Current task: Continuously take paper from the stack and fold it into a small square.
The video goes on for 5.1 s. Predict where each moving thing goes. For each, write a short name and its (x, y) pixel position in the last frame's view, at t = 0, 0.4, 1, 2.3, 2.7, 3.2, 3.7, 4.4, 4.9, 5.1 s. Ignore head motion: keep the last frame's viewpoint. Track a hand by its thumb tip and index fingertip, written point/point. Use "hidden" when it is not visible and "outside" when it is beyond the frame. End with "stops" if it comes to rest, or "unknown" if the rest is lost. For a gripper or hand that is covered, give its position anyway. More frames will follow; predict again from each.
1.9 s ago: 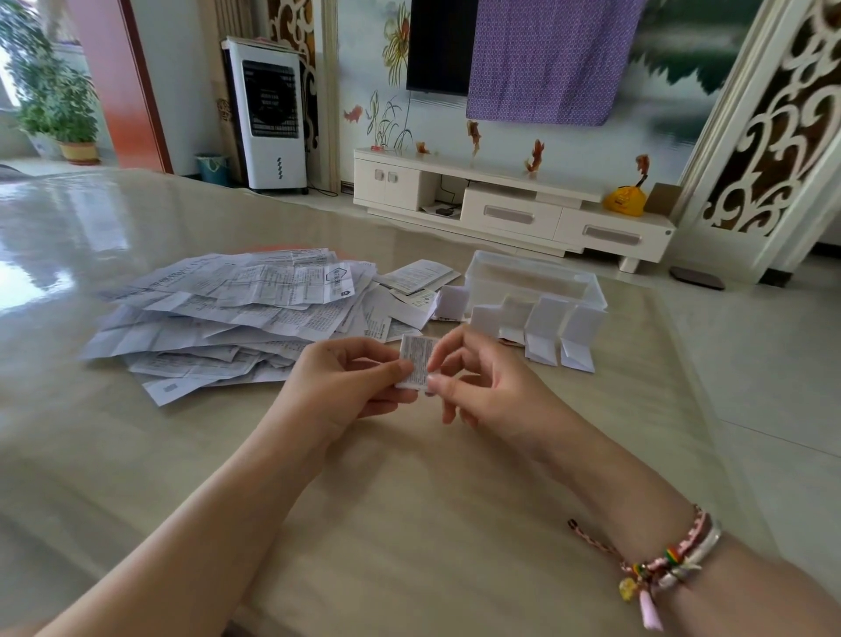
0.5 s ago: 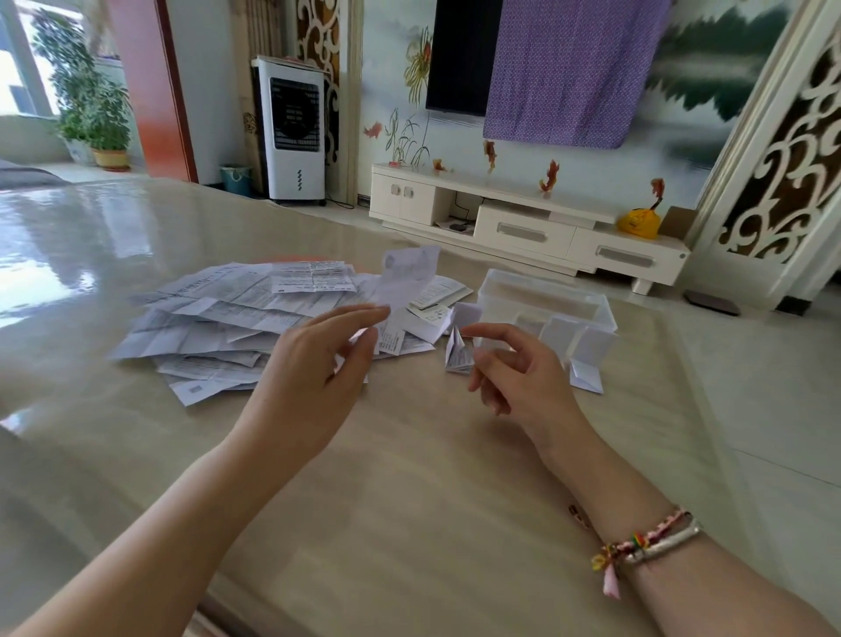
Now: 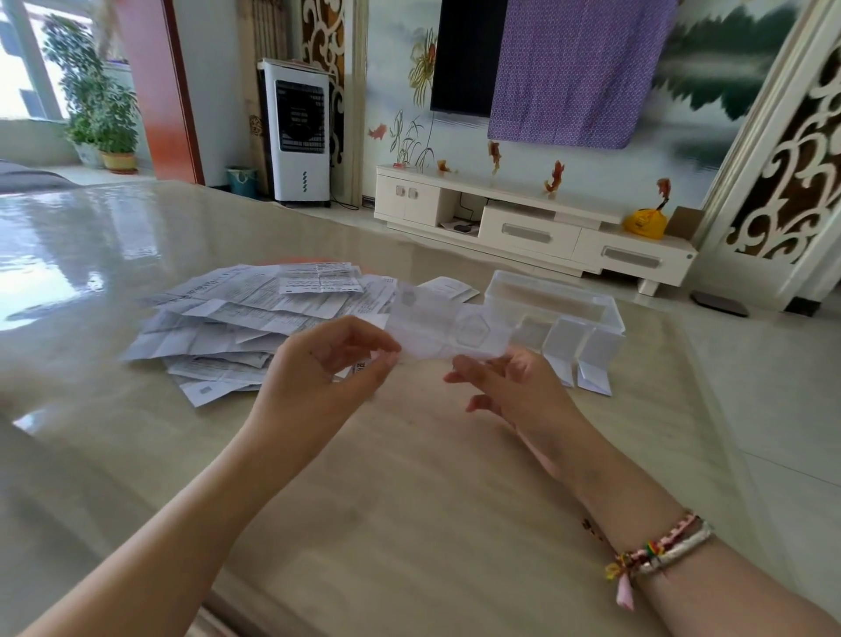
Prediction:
white paper slip with round logo: (447, 328) (421, 351) (424, 375) (444, 378) (438, 385) (441, 389) (458, 381) (514, 362) (493, 356) (485, 353)
left hand: (393, 362)/(396, 354) (396, 360)/(357, 327) (422, 380)/(426, 360) (431, 381)/(425, 371) (427, 382)/(423, 348) (436, 371)/(439, 369) (452, 387)/(436, 387) (366, 323)/(379, 334) (332, 337)/(344, 344) (295, 326)/(306, 332)
right hand: (453, 359)/(446, 347) (456, 361)/(470, 333) (454, 371)/(449, 362) (445, 368)/(456, 372) (450, 367)/(459, 379) (454, 372)/(459, 360) (474, 374)/(454, 382) (525, 367)/(502, 347) (476, 363)/(446, 342) (408, 335)/(384, 324)

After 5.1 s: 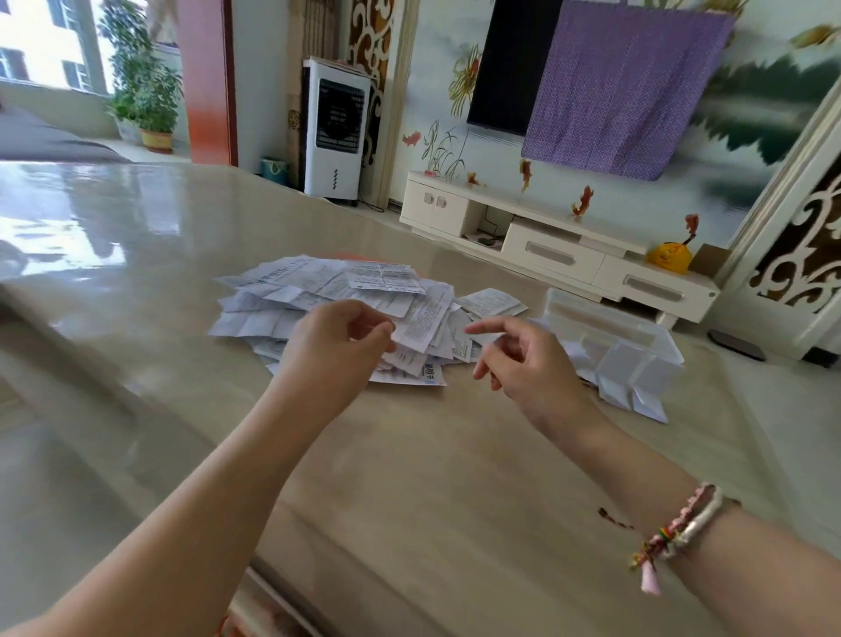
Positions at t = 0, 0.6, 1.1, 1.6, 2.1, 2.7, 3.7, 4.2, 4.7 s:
creased white paper leaflet: (385, 278) (373, 281) (422, 347) (508, 345) (503, 367) (493, 367) (512, 374) (544, 345) (607, 371)
left hand: (385, 320)/(395, 327) (329, 318)/(341, 329) (447, 370)/(397, 276) (496, 363)/(489, 333) (486, 365)/(466, 307) (472, 366)/(477, 340) (490, 368)/(501, 370) (494, 350)/(503, 357) (437, 336)/(421, 312)
right hand: (486, 340)/(464, 327) (401, 295)/(390, 282) (478, 361)/(469, 352) (513, 371)/(538, 329) (528, 364)/(534, 338) (513, 373)/(518, 366) (511, 378)/(510, 349) (543, 368)/(545, 358) (609, 371)/(609, 364)

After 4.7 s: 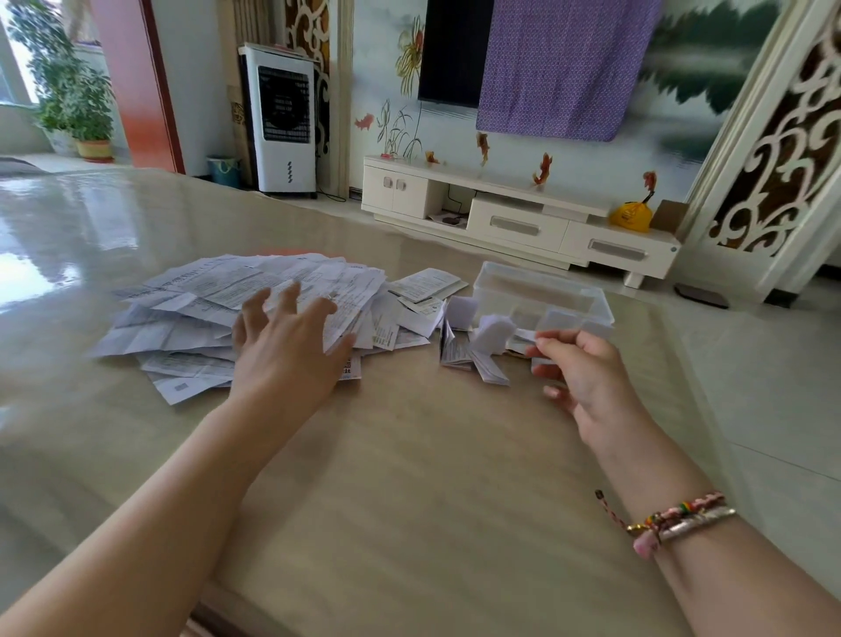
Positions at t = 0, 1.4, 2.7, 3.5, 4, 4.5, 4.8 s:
paper leaflet with dense text and black logo: (260, 292) (401, 350) (413, 356) (411, 359) (386, 363) stops
large printed paper sheet: (223, 282) (223, 282) (223, 282) (223, 282) (223, 282) (271, 293) (274, 295)
left hand: (351, 327)/(335, 302) (390, 350)/(365, 294) (402, 363)/(396, 353) (395, 350)/(400, 349) (348, 298)/(351, 287) (319, 323)/(305, 307) (297, 314)/(294, 345)
right hand: (537, 342)/(536, 335) (434, 356)/(424, 357) (471, 348)/(452, 330) (412, 369)/(413, 365) (427, 363)/(411, 354) (438, 374)/(417, 379) (435, 373)/(412, 389)

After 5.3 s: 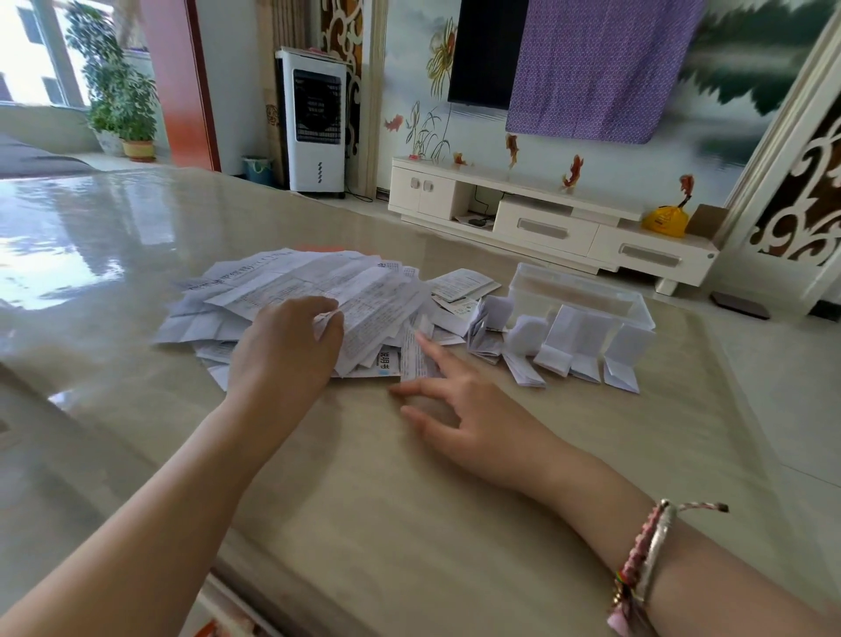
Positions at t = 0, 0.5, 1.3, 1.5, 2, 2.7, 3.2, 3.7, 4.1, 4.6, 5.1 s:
paper leaflet with dense text and black logo: (418, 357) (444, 374) (473, 405) (477, 396) (471, 352) stops
large printed paper sheet: (322, 296) (327, 298) (367, 326) (382, 320) (359, 335) (355, 361) (342, 355) (393, 389) (413, 406) (417, 411) (450, 366)
left hand: (334, 307)/(334, 292) (345, 336)/(347, 320) (297, 300)/(287, 268) (361, 330)/(363, 303) (377, 371)/(381, 333) (370, 417)/(360, 378) (363, 397)/(370, 380) (351, 389)/(351, 360) (368, 398)/(376, 350) (402, 430)/(399, 394) (405, 369)/(396, 358)
right hand: (399, 409)/(386, 386) (462, 375)/(434, 355) (460, 408)/(448, 397) (458, 382)/(456, 374) (489, 361)/(477, 343) (417, 413)/(407, 354) (414, 385)/(417, 386) (452, 383)/(443, 375) (464, 405)/(487, 383) (434, 436)/(430, 379) (453, 373)/(461, 389)

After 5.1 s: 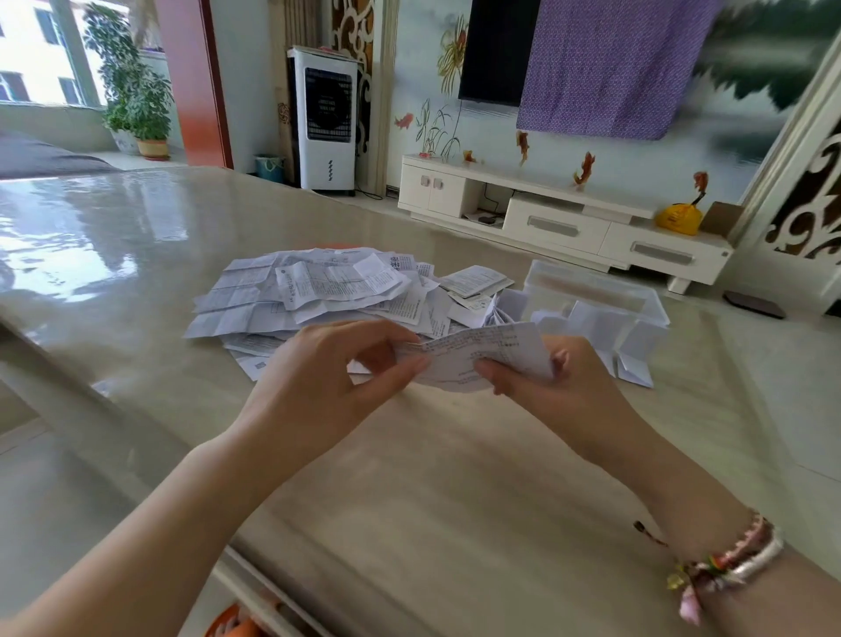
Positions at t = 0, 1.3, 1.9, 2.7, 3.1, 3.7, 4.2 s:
large printed paper sheet: (473, 356) (472, 373) (504, 310) (451, 308) stops
thin white paper leaflet: (334, 281) (334, 281) (334, 281) (333, 300) (328, 298) (418, 312) (444, 353)
left hand: (429, 359)/(419, 349) (429, 333)/(448, 345) (428, 307)/(435, 298) (371, 336)/(368, 304) (355, 318)/(365, 321) (378, 337)/(384, 331) (405, 378)/(411, 361)
right hand: (474, 364)/(481, 380) (500, 364)/(467, 358) (544, 330)/(504, 323) (465, 330)/(455, 336) (468, 354)/(439, 336) (457, 365)/(465, 301) (456, 370)/(456, 346)

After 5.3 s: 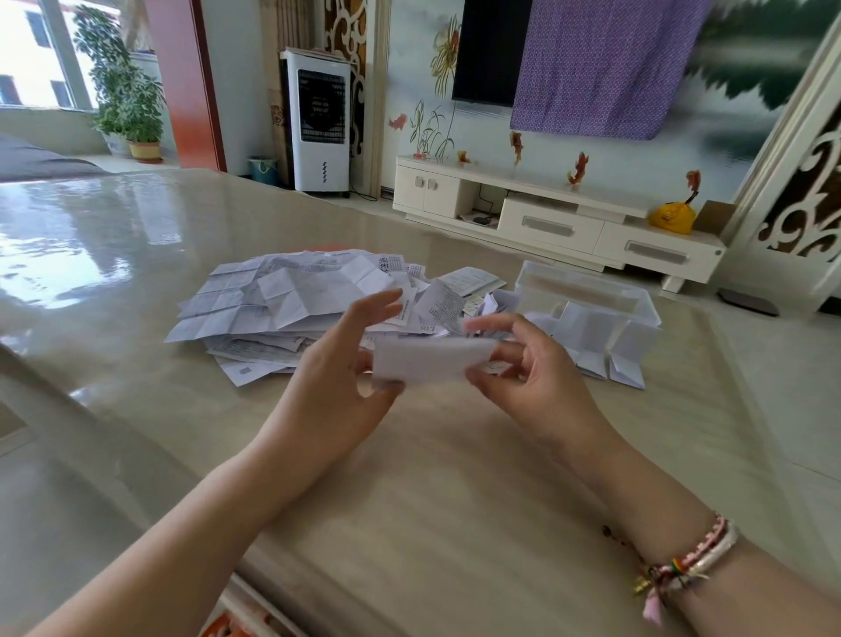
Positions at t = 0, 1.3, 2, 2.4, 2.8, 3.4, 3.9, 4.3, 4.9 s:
thin white paper leaflet: (431, 360) (433, 416) (408, 411) (408, 418) (415, 423) (417, 423) (413, 424) (426, 394) (433, 392)
left hand: (403, 386)/(408, 294) (417, 404)/(423, 364) (384, 390)/(415, 383) (409, 402)/(390, 389) (403, 408)/(393, 404) (400, 409)/(399, 402) (408, 428)/(415, 399) (410, 390)/(406, 396) (416, 382)/(417, 403)
right hand: (465, 368)/(463, 330) (457, 434)/(434, 400) (414, 416)/(411, 373) (402, 432)/(412, 371) (410, 422)/(438, 405) (444, 400)/(455, 391) (418, 449)/(413, 411) (439, 382)/(433, 397) (445, 382)/(462, 401)

